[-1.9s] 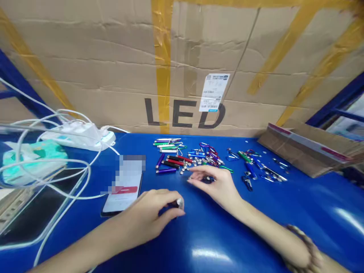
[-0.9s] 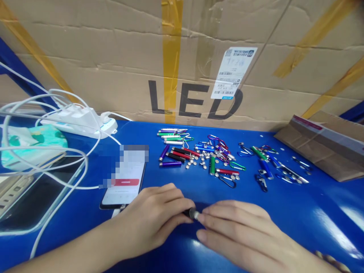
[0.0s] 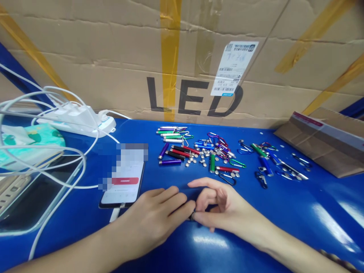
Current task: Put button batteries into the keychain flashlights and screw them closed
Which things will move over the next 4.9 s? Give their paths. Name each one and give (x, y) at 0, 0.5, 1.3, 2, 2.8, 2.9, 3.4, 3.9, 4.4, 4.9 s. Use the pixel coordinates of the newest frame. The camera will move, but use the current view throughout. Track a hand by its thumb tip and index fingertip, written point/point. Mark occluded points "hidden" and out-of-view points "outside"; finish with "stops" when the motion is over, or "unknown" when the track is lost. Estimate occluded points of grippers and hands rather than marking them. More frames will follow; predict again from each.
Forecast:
black flashlight body: (190, 215) (187, 203) (181, 204) (182, 208) (183, 209) (182, 207) (179, 201) (187, 205) (181, 197) (181, 197)
silver button battery: hidden hidden (198, 196) (193, 208) hidden hidden hidden hidden hidden hidden
silver button battery: hidden hidden hidden hidden (189, 178) (188, 180) (193, 185) (195, 174) stops
left hand: (179, 208)/(190, 208) (187, 203)/(195, 207) (193, 212)/(198, 212) (192, 212)/(200, 216) (194, 216)/(201, 216) (194, 214)/(200, 216) (192, 208)/(199, 214) (193, 200)/(202, 205) (179, 199)/(186, 197) (178, 198)/(189, 197)
right hand: (193, 219)/(186, 188) (206, 176)/(203, 169) (202, 196)/(199, 193) (200, 218)/(198, 219) (192, 178)/(189, 176) (190, 181)/(188, 177) (191, 185)/(193, 183) (209, 170)/(202, 167) (222, 164)/(217, 161) (220, 171)/(212, 168)

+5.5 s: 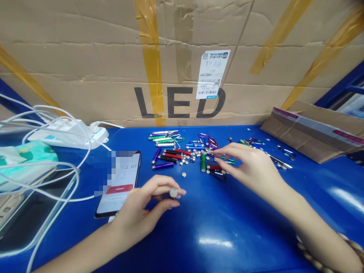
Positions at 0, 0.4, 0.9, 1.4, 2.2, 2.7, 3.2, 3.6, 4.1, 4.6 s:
black flashlight body: (170, 195) (174, 198) (171, 194) (174, 195) (174, 193) (174, 196) (173, 200) (173, 192) (170, 187) (169, 191)
silver button battery: (184, 174) (184, 174) (184, 174) (184, 174) (180, 189) (180, 192) (182, 201) (179, 173) stops
left hand: (175, 197)/(177, 189) (181, 206)/(182, 196) (178, 196)/(176, 191) (180, 200)/(180, 195) (183, 198)/(182, 190) (180, 202)/(182, 195) (179, 203)/(183, 203) (178, 194)/(179, 190) (173, 188)/(174, 183) (170, 187)/(169, 184)
right hand: (218, 158)/(212, 155) (210, 166)/(203, 164) (198, 177)/(190, 167) (180, 183)/(177, 173) (188, 192)/(179, 190) (182, 195)/(179, 190) (180, 201)/(177, 193) (182, 193)/(179, 181) (191, 212)/(184, 199) (222, 152)/(219, 150)

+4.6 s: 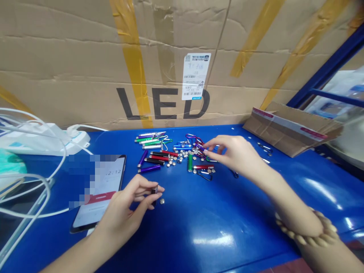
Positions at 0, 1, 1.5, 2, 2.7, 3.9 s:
black flashlight body: (154, 196) (151, 196) (153, 197) (160, 202) stops
end cap with black carabiner: hidden hidden (236, 155) (197, 175) (170, 203) (171, 203)
left hand: (155, 191)/(154, 189) (153, 185)/(144, 183) (156, 187)/(146, 185) (163, 204)/(168, 195) (160, 206)/(173, 187) (163, 203)/(177, 199)
right hand: (206, 153)/(204, 150) (234, 142)/(228, 141) (237, 160)/(230, 160) (192, 174)/(192, 167) (168, 207)/(167, 204) (168, 200)/(177, 211)

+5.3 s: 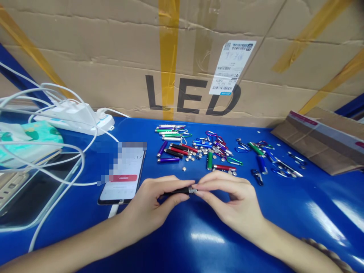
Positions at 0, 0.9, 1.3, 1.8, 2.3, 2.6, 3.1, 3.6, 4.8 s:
black flashlight body: (179, 191) (183, 200) (189, 205) (183, 197) (183, 197) (188, 201) (194, 207) (192, 204) (183, 203)
end cap with black carabiner: (193, 190) (194, 199) (193, 198) (192, 197) (193, 196) (195, 201) (198, 205) stops
left hand: (186, 193)/(199, 181) (187, 200)/(201, 192) (180, 203)/(200, 197) (185, 196)/(201, 195) (187, 198)/(203, 190) (190, 202)/(205, 189) (173, 205)/(201, 196) (193, 207)/(210, 190) (185, 203)/(196, 199)
right hand: (196, 189)/(194, 192) (196, 201)/(193, 211) (189, 206)/(197, 233) (188, 199)/(194, 211) (200, 199)/(193, 198) (197, 200)/(194, 204) (196, 200)/(204, 224) (193, 201)/(200, 229) (190, 205)/(201, 220)

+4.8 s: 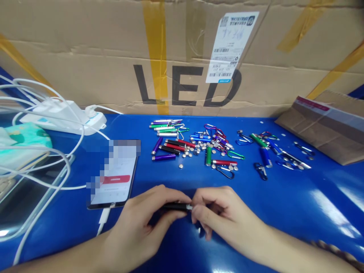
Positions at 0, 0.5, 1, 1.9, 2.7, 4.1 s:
black flashlight body: (176, 206) (179, 209) (181, 212) (185, 234) (175, 222) (173, 204)
end cap with black carabiner: (191, 208) (191, 209) (189, 211) (194, 233) (194, 220) (190, 201)
left hand: (179, 206)/(191, 202) (179, 209)/(191, 205) (177, 208)/(192, 204) (171, 245)/(190, 249) (185, 223)/(181, 220) (182, 204)/(181, 201)
right hand: (184, 209)/(198, 224) (190, 210)/(197, 232) (189, 208)/(198, 225) (199, 253)/(208, 247) (189, 226)/(196, 226) (190, 205)/(183, 199)

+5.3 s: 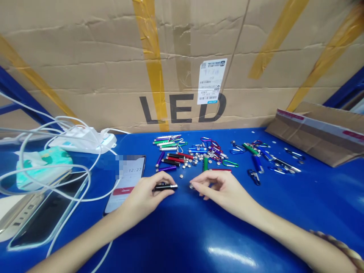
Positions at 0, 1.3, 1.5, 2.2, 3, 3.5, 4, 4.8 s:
black flashlight body: (166, 187) (170, 187) (173, 189) (175, 198) (156, 174) (166, 186) (166, 187) (167, 192)
silver button battery: hidden hidden (182, 192) (178, 194) (169, 186) hidden hidden hidden
silver button battery: hidden hidden hidden hidden hidden (176, 171) (169, 185) hidden
left hand: (173, 189)/(175, 187) (174, 191)/(175, 185) (178, 195)/(176, 186) (180, 204)/(181, 196) (162, 177)/(158, 172) (172, 192)/(170, 184) (172, 192)/(177, 185) (175, 197)/(172, 191)
right hand: (190, 185)/(189, 186) (177, 196)/(177, 193) (182, 192)/(182, 190) (186, 202)/(179, 198) (174, 185)/(169, 180) (177, 175)/(178, 174) (178, 193)/(169, 192) (183, 178)/(180, 177)

